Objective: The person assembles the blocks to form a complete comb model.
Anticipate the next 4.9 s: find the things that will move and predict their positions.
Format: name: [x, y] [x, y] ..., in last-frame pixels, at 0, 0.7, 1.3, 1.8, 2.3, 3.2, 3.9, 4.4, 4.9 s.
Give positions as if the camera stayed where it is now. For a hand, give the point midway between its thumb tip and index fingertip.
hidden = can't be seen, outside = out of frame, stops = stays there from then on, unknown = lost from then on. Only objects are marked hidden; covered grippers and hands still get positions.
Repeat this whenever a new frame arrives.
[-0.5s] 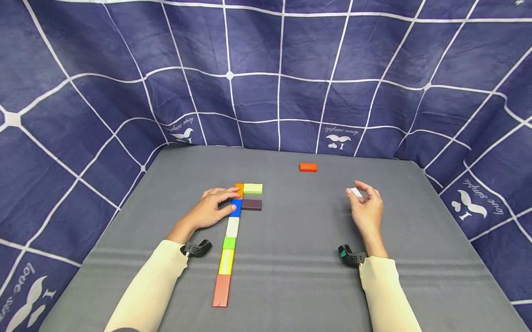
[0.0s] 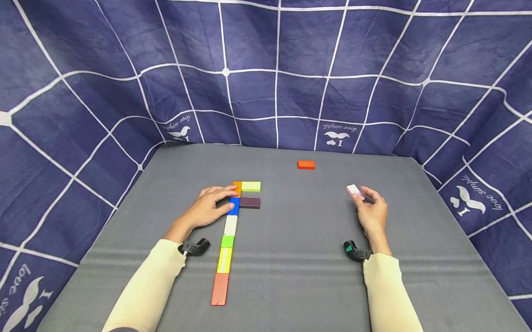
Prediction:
pale pink block: [354, 192] [355, 193] [354, 192] [349, 189] [339, 183] [300, 184] [269, 192] [260, 202] [253, 214]
right hand: [358, 193] [359, 199] [358, 199] [356, 193] [344, 187] [304, 187] [272, 195] [262, 205] [255, 218]

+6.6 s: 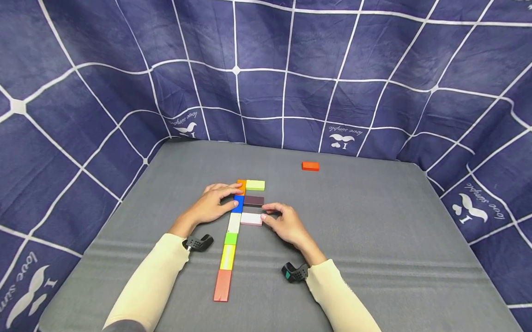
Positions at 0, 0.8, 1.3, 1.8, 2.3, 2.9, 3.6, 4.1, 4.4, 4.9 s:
red-orange block: [310, 166] [310, 166] [310, 166] [311, 165] [308, 168] [301, 171] [286, 175] [273, 190] [262, 208] [254, 228]
right hand: [259, 215] [314, 168] [317, 169] [314, 167] [313, 170] [306, 174] [290, 179] [277, 195] [267, 212] [257, 232]

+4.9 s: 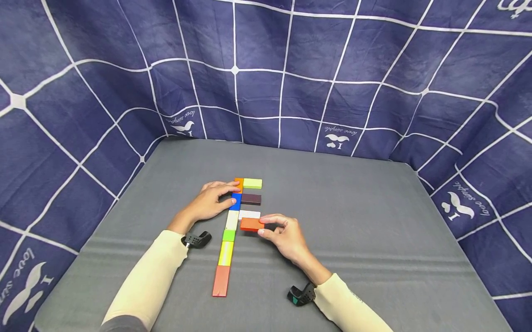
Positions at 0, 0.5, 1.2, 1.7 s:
red-orange block: [253, 225] [247, 236] stops
right hand: [255, 229] [250, 242] [247, 243] [252, 226]

